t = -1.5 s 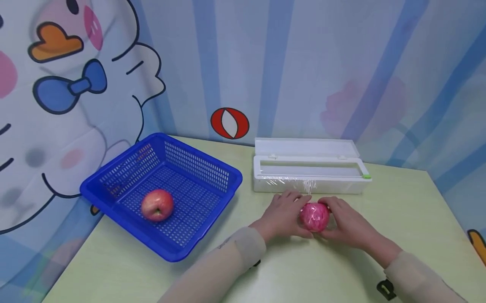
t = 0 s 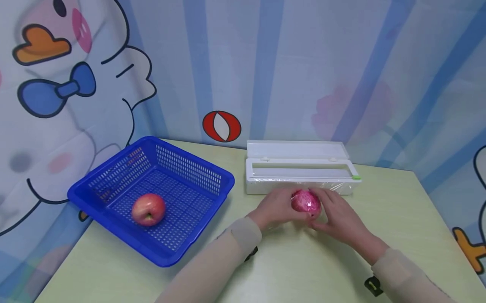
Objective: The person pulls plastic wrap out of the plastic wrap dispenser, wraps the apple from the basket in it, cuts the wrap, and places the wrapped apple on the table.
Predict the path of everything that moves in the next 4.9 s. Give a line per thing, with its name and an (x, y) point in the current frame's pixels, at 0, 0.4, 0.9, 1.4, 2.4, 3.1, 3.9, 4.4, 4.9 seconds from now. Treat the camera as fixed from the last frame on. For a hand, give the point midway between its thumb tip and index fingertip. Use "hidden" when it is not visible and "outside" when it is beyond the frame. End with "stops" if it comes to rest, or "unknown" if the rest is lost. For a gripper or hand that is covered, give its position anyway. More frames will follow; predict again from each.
pink apple: (305, 205) (306, 203) (305, 201) (305, 200) (304, 196) (305, 192) (307, 187) stops
sheet of clear plastic wrap: (305, 189) (305, 188) (304, 187) (305, 186) (305, 188) (305, 186) (306, 183) stops
left hand: (306, 201) (305, 198) (303, 194) (302, 192) (295, 186) (296, 189) (289, 185) (296, 183) (297, 180)
right hand: (303, 201) (301, 200) (300, 197) (302, 196) (300, 192) (299, 190) (300, 185) stops

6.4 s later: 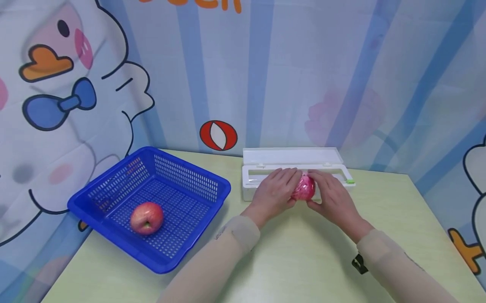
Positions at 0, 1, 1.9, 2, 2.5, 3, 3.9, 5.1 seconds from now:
pink apple: (303, 187) (303, 183) (307, 161) (308, 157) (312, 141) (317, 131) (323, 127) (333, 178)
sheet of clear plastic wrap: (303, 183) (303, 181) (305, 167) (306, 164) (308, 153) (310, 148) (314, 145) (329, 176)
left hand: (294, 184) (293, 179) (296, 157) (296, 154) (299, 140) (304, 130) (309, 125) (317, 170)
right hand: (303, 185) (302, 182) (306, 161) (307, 158) (310, 143) (315, 134) (320, 131) (331, 177)

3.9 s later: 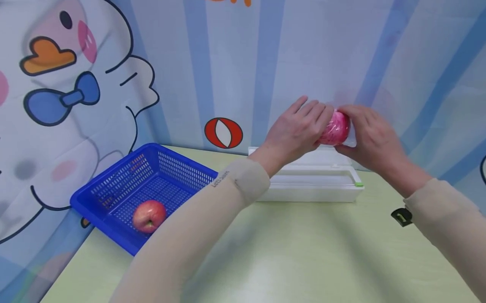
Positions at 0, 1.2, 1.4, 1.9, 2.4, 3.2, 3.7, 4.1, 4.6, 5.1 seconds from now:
pink apple: (334, 128) (344, 183) (342, 202) (332, 234) (321, 239) (314, 235) (312, 235) (308, 231) (305, 224) (305, 219)
sheet of clear plastic wrap: (323, 147) (339, 180) (337, 194) (320, 209) (308, 209) (310, 212) (306, 214) (303, 214) (301, 208) (305, 203)
left hand: (319, 126) (327, 175) (325, 191) (317, 222) (310, 229) (292, 228) (282, 232) (277, 230) (282, 211) (299, 216)
right hand: (331, 133) (341, 182) (339, 199) (328, 226) (318, 233) (314, 230) (311, 229) (308, 226) (304, 219) (300, 213)

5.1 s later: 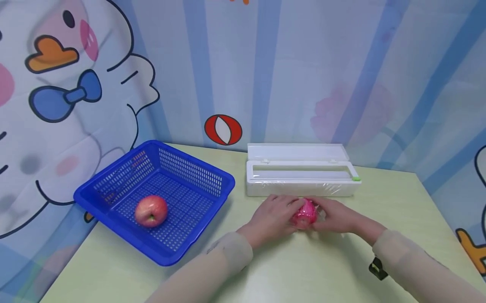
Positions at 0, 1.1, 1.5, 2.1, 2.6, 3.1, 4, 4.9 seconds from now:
pink apple: (304, 214) (304, 205) (305, 205) (306, 202) (307, 198) (307, 196) (313, 189) (313, 176)
sheet of clear plastic wrap: (304, 198) (304, 196) (307, 198) (307, 194) (307, 191) (307, 190) (312, 185) (313, 177)
left hand: (298, 211) (297, 202) (300, 200) (300, 198) (300, 195) (301, 191) (299, 185) (299, 174)
right hand: (299, 208) (301, 195) (303, 195) (310, 196) (304, 197) (303, 193) (306, 187) (311, 174)

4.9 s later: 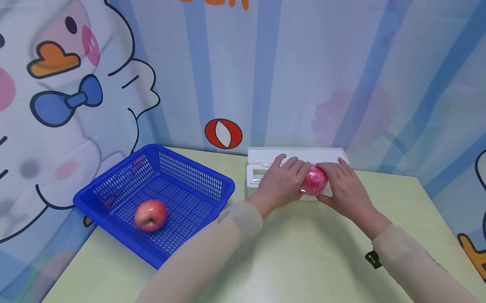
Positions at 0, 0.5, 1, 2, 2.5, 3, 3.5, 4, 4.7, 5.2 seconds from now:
pink apple: (314, 180) (317, 156) (320, 147) (326, 189) (314, 222) (308, 220) stops
sheet of clear plastic wrap: (313, 181) (314, 161) (316, 155) (319, 186) (306, 205) (305, 206) (303, 210) (313, 214) (322, 216) (322, 216)
left hand: (299, 178) (302, 157) (305, 147) (311, 185) (301, 213) (298, 210) (301, 218) (311, 209) (344, 180) (350, 183)
right hand: (311, 179) (314, 157) (318, 148) (324, 188) (314, 218) (309, 217) (310, 217) (331, 213) (348, 183) (346, 183)

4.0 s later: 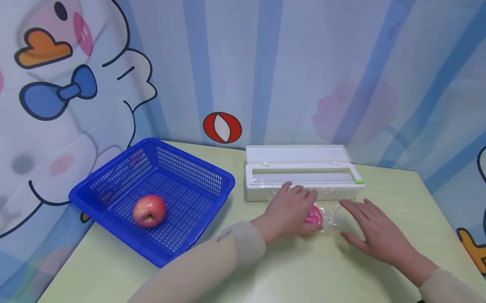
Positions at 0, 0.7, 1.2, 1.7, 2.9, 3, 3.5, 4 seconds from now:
sheet of clear plastic wrap: (319, 214) (329, 217) stops
left hand: (312, 205) (345, 176) (352, 179) (353, 178) (340, 176) (336, 175) (317, 173) (292, 175)
right hand: (332, 209) (350, 178) (348, 179) (348, 181) (343, 179) stops

